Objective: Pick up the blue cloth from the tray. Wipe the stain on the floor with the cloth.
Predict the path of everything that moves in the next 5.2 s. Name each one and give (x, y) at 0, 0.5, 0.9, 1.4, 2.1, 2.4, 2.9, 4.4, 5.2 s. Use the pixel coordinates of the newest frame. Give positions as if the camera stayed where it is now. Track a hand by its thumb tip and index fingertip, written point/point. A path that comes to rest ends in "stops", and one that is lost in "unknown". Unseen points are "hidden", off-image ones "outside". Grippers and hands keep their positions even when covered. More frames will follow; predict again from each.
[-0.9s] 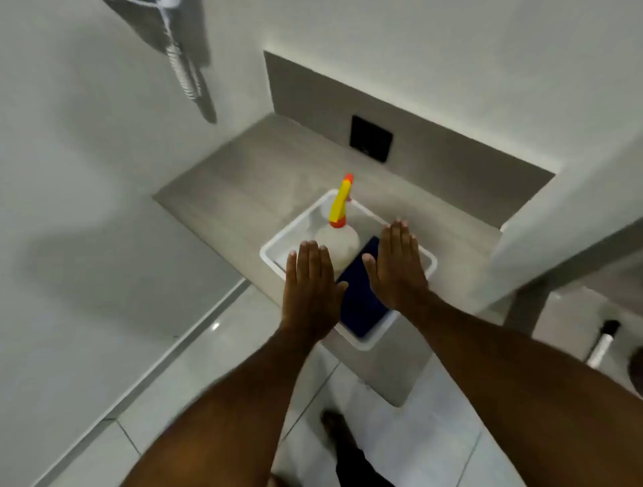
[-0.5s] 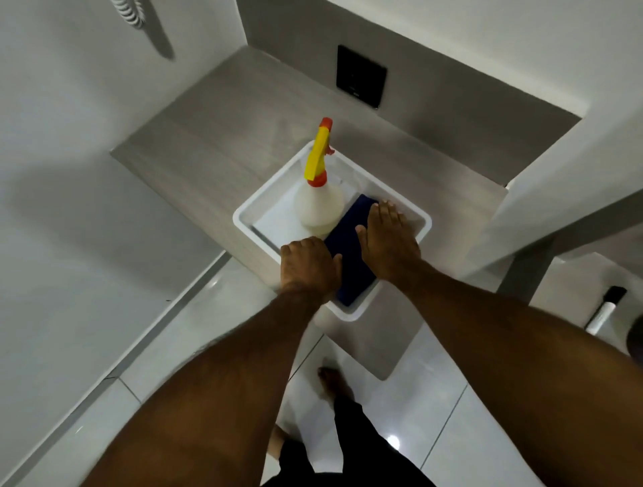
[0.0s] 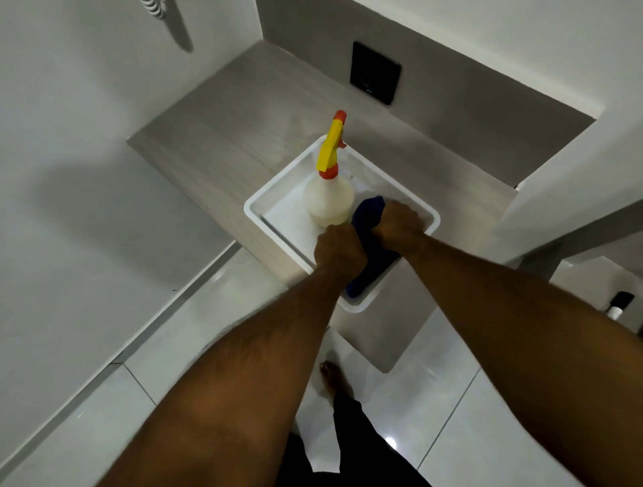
blue cloth: (371, 247) (258, 259) (126, 320) (233, 327) (280, 347) (277, 328) (271, 330) (259, 341) (284, 349)
left hand: (358, 249)/(352, 243) (214, 265)/(213, 250) (80, 329)/(74, 314) (194, 357)/(172, 357) (249, 389)/(225, 371) (253, 392)/(225, 369) (253, 391)/(225, 368) (252, 390)/(225, 369) (251, 380)/(232, 370)
right hand: (372, 232)/(384, 218) (289, 252)/(264, 238) (129, 309)/(118, 302) (222, 327)/(225, 321) (272, 363)/(274, 344) (273, 344)/(263, 331) (271, 347)/(257, 335) (262, 358)/(246, 350) (293, 356)/(275, 362)

